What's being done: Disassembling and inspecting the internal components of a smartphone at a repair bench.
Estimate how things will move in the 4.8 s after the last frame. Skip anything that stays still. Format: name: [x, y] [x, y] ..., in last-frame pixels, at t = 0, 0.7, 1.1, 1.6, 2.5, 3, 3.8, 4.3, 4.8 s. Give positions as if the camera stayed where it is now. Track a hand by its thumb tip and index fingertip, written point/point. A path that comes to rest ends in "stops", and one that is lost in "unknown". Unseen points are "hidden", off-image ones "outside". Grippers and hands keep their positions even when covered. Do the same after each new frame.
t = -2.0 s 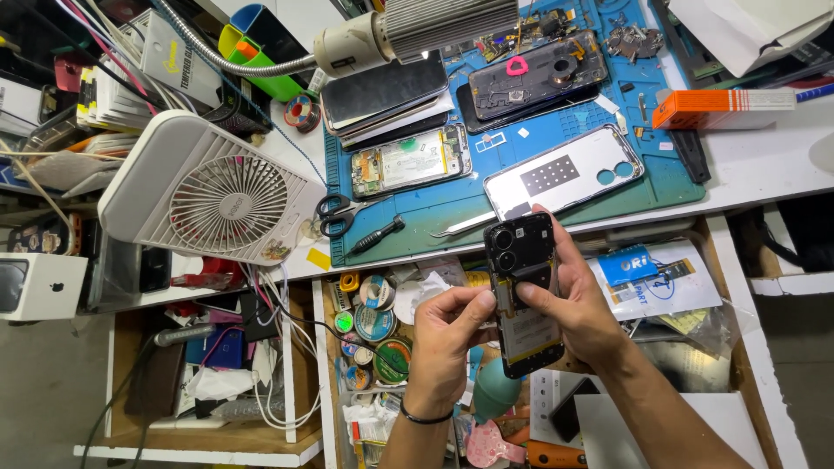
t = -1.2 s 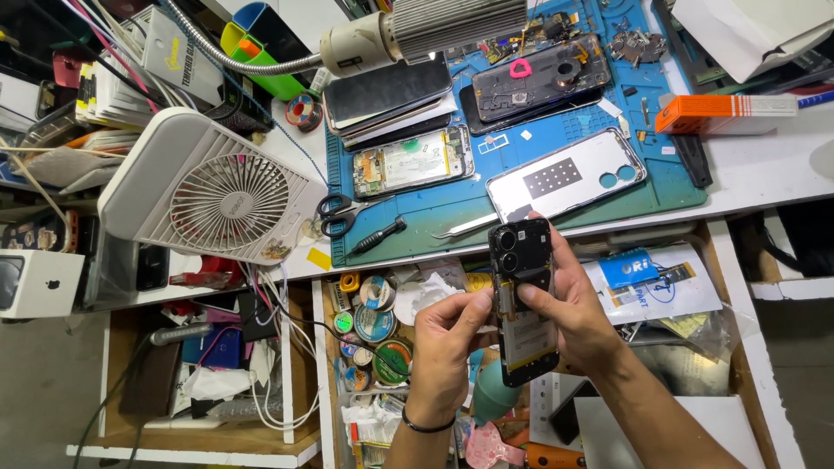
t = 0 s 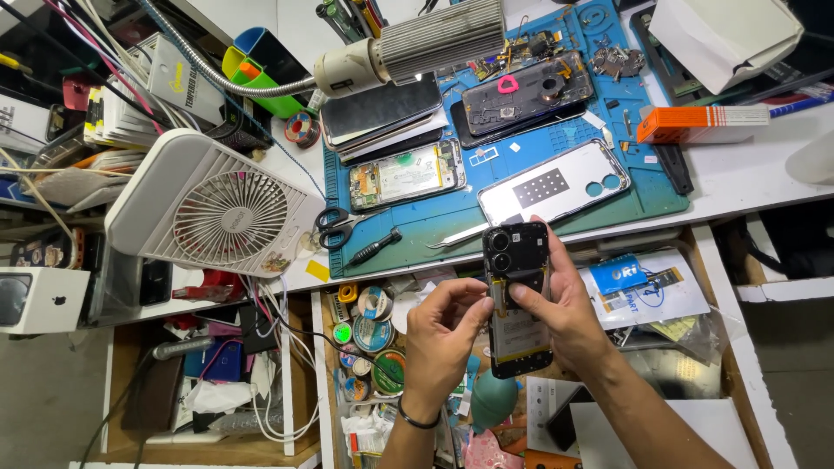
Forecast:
left hand: [489, 301]/[488, 291] [490, 302]/[484, 297] [484, 304]/[477, 275] [484, 300]/[489, 289] [487, 307]/[485, 288] [490, 308]/[492, 292] [481, 302]/[487, 290] [479, 306]/[485, 301] [479, 308]/[483, 310]

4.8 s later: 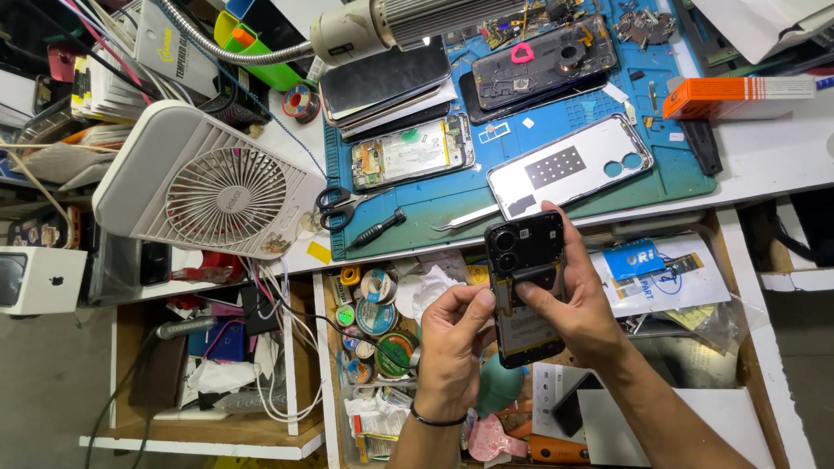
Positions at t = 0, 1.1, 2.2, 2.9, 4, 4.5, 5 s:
left hand: [487, 295]/[491, 296] [500, 304]/[509, 286] [492, 317]/[494, 312] [489, 310]/[492, 303] [500, 309]/[499, 298] [501, 309]/[502, 296] [490, 304]/[497, 293]
right hand: [521, 284]/[547, 203] [532, 281]/[527, 207] [522, 297]/[524, 212] [521, 290]/[530, 206] stops

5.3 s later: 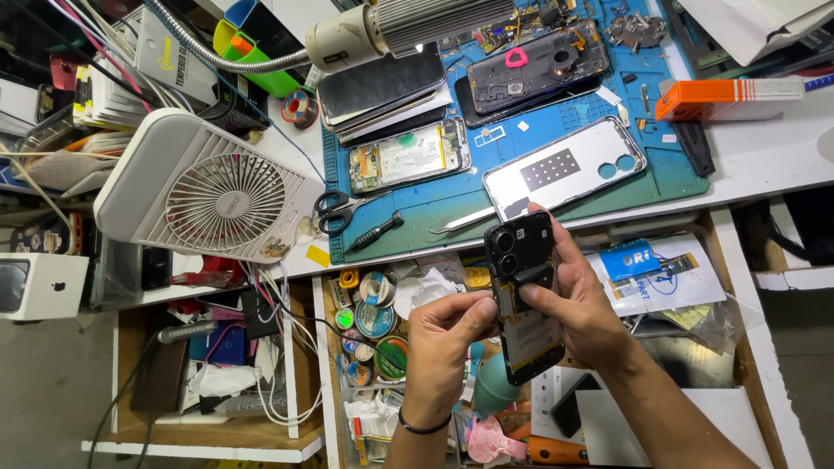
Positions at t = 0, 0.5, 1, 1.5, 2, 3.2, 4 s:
left hand: [491, 305]/[494, 293] [489, 311]/[491, 310] [484, 309]/[492, 302] [488, 312]/[491, 311] [494, 322]/[478, 289] [497, 321]/[494, 310] [501, 319]/[497, 312]
right hand: [523, 288]/[534, 205] [517, 293]/[526, 209] [519, 290]/[526, 208] [516, 296]/[523, 212] [518, 288]/[518, 211] [525, 290]/[526, 208] [528, 291]/[527, 207]

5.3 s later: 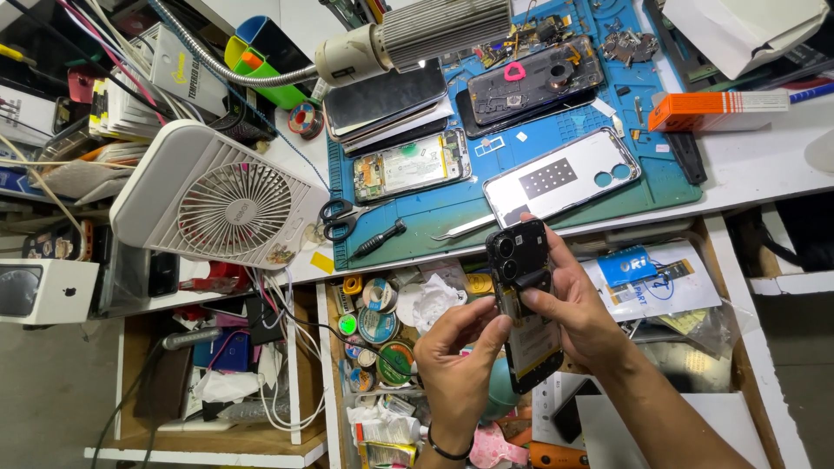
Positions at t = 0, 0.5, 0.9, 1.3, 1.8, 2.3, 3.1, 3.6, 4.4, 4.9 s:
black smartphone with exposed internals: [525, 305] [527, 304] [527, 308] [525, 309] [526, 310] [526, 314] stops
left hand: [506, 320]/[494, 300] [515, 328]/[517, 311] [489, 309]/[493, 292] [498, 313]/[500, 307] [499, 315]/[502, 313] [500, 317]/[500, 317] [500, 320]/[500, 319] [500, 320]/[502, 321] stops
right hand: [522, 292]/[525, 214] [524, 289]/[529, 212] [524, 292]/[526, 214] [524, 297]/[523, 217] [526, 299]/[521, 220] [525, 301]/[516, 225] stops

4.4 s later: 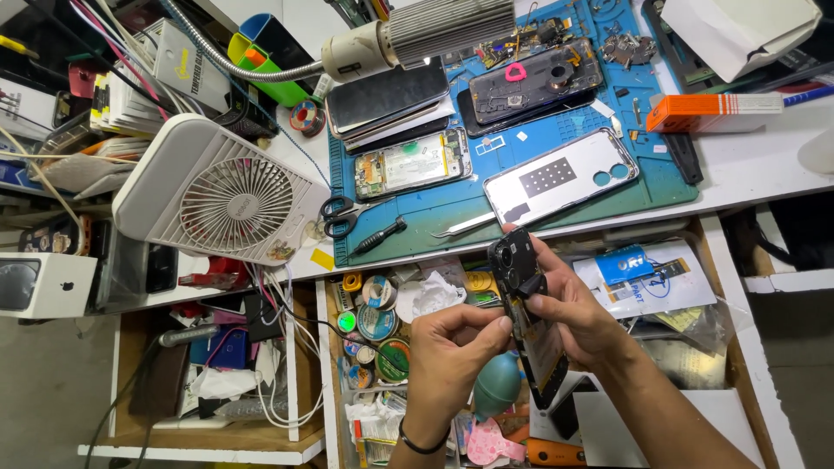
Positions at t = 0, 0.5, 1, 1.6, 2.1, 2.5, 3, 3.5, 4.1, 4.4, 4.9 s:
black smartphone with exposed internals: [528, 317] [528, 312] [534, 285] [521, 287] [523, 284] [525, 284] [528, 292] [527, 294] [525, 295] [524, 298] [523, 303]
left hand: [509, 320]/[510, 318] [503, 319]/[505, 322] [524, 327]/[507, 282] [485, 292]/[489, 274] [491, 282]/[493, 276] [489, 277]/[494, 277] [501, 296]/[501, 276] [505, 302]/[506, 285] [497, 295]/[498, 284] [494, 295]/[500, 286] [502, 305]/[501, 298]
right hand: [527, 301]/[507, 226] [526, 300]/[512, 223] [534, 270]/[525, 218] [514, 279]/[527, 214] [515, 280]/[550, 202] [516, 281]/[550, 203] [522, 280]/[520, 217] [521, 284]/[524, 212] [521, 285]/[524, 212] [520, 288]/[525, 210] [518, 293]/[518, 214]

